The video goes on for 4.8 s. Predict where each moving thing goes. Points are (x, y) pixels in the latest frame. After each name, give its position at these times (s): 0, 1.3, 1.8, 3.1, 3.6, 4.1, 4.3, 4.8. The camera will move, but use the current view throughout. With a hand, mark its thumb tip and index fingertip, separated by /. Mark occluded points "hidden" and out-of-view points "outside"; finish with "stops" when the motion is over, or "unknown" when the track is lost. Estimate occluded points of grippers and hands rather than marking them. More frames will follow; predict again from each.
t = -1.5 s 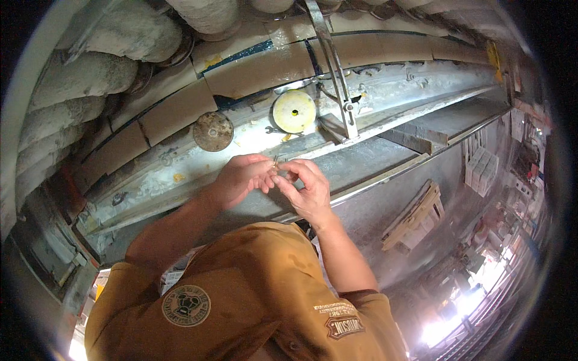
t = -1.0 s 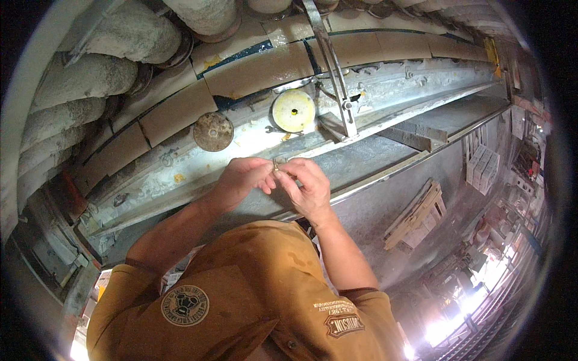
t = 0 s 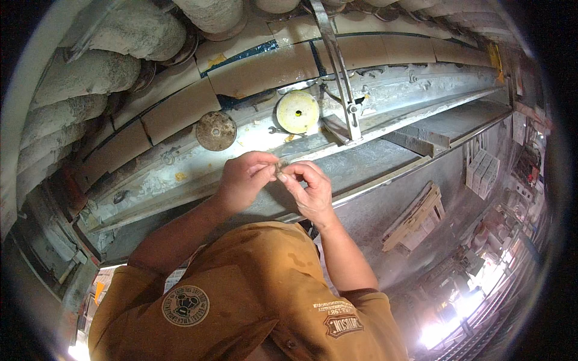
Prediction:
rusty brown metal disc: (216, 131) (216, 131) (222, 129) (222, 135) (218, 131) (240, 88) (250, 87) (269, 62)
small metal bolt: (279, 168) (251, 140) (241, 124) (256, 121) (332, 138) hidden hidden hidden
left hand: (272, 168)/(275, 161) (249, 144)/(248, 139) (222, 129)/(214, 126) (221, 134)/(211, 126) (210, 127)/(213, 119) (226, 98)/(236, 81) (236, 94)/(242, 78) (259, 68)/(264, 54)
right hand: (283, 178)/(286, 172) (256, 148)/(254, 141) (248, 128)/(250, 125) (261, 127)/(263, 123) (334, 143)/(338, 137) (409, 141)/(414, 139) (408, 140)/(413, 138) (404, 142)/(408, 140)

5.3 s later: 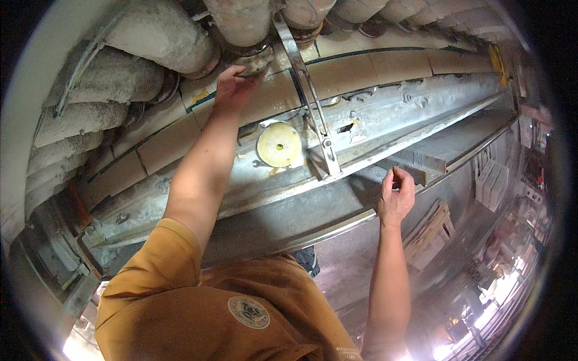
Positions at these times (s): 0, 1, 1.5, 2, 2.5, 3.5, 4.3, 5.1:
left hand: (244, 70)/(255, 57) (252, 59)/(251, 57) (249, 50)/(254, 52) (238, 45)/(244, 37) (236, 42)/(243, 35) (235, 58)/(250, 54) (228, 57)/(234, 52) (231, 54)/(244, 48)
right hand: (390, 173)/(395, 170) (388, 172)/(392, 171) (389, 176)/(393, 175) (389, 176)/(393, 175) (386, 176)/(389, 174) (264, 62)/(260, 63) (247, 58)/(245, 58) (248, 56)/(250, 53)

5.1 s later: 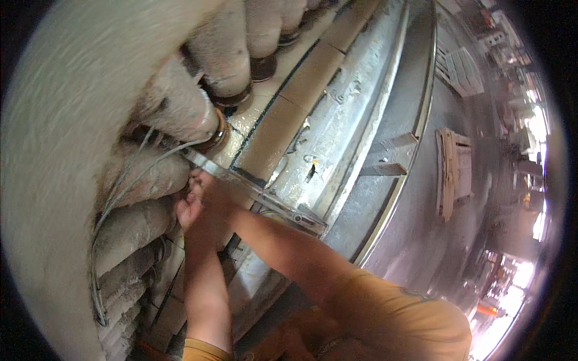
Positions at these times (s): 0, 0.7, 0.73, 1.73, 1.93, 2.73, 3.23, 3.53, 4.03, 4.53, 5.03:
right hand: (193, 183)/(193, 177) (194, 171)/(188, 173) (194, 171)/(188, 171) (197, 182)/(198, 173) stops

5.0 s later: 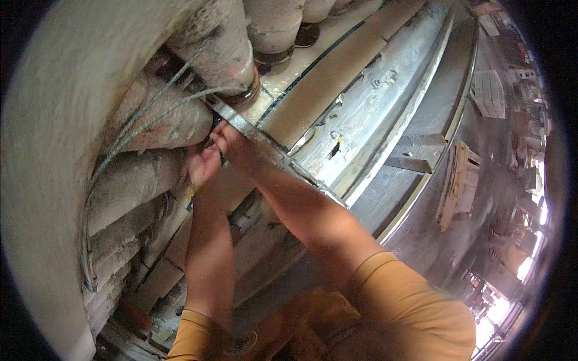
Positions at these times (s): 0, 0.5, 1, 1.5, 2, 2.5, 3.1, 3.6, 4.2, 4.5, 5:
small open-end wrench: hidden hidden hidden hidden (229, 155) (222, 136) (215, 130) (217, 142) (219, 136) (215, 133) (222, 137)
left hand: (193, 136)/(206, 127) (190, 138)/(193, 129) (190, 136)/(193, 126) (193, 136)/(195, 130) (191, 136)/(197, 128) (192, 138)/(197, 131) (192, 143)/(203, 137) (188, 142)/(197, 134) (190, 138)/(198, 129) (194, 146)/(208, 140) (189, 140)/(195, 131)
right hand: (213, 138)/(216, 132) (245, 213)/(245, 205) (269, 231)/(271, 231) (269, 232)/(272, 230) (231, 162)/(229, 162) (214, 139)/(221, 142) (208, 138)/(213, 146) (216, 152)/(220, 146) (214, 132)/(221, 136) (208, 140)/(214, 149) (219, 147)/(219, 135)

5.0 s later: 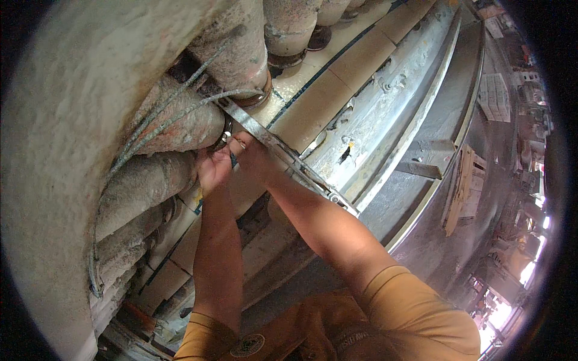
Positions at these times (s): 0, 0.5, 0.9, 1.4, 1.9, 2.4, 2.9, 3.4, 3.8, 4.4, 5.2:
small open-end wrench: (235, 139) (226, 139) (231, 142) (233, 138) (233, 138) (232, 137) (227, 137) (229, 142) (224, 165) (227, 155) (243, 146)
left hand: (199, 141)/(206, 132) (202, 142)/(214, 134) (200, 145)/(208, 138) (202, 140)/(210, 131) (210, 145)/(218, 143) (201, 140)/(207, 131) (200, 148)/(211, 138) (201, 143)/(223, 138) (202, 144)/(220, 139) (202, 144)/(214, 137) (222, 143)/(222, 134)
right hand: (231, 149)/(231, 137) (221, 143)/(223, 151) (228, 157)/(229, 143) (229, 143)/(234, 142) (211, 165)/(221, 156) (232, 145)/(232, 139) (217, 146)/(223, 147) (225, 154)/(227, 155) (222, 154)/(223, 155) (224, 169)/(219, 166) (249, 157)/(249, 146)

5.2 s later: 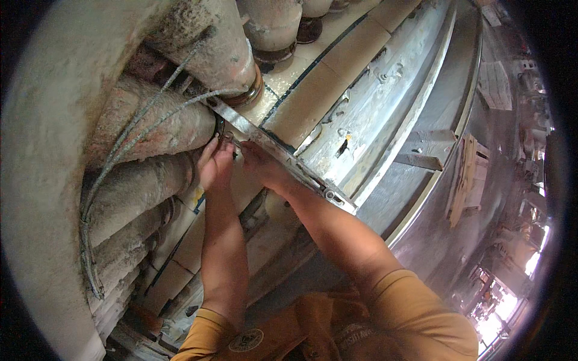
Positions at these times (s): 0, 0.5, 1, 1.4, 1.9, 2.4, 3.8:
small open-end wrench: (236, 144) (230, 146) (221, 139) (220, 141) (220, 144) (222, 145) (217, 144)
left hand: (214, 143)/(215, 133) (203, 144)/(208, 131) (203, 143)/(203, 133) (205, 145)/(205, 134) (204, 145)/(204, 134) (204, 146)/(206, 134) (204, 146)/(201, 135)
right hand: (242, 155)/(242, 144) (237, 153)/(236, 150) (220, 144)/(218, 132) (218, 145)/(218, 134) (217, 143)/(216, 136) stops

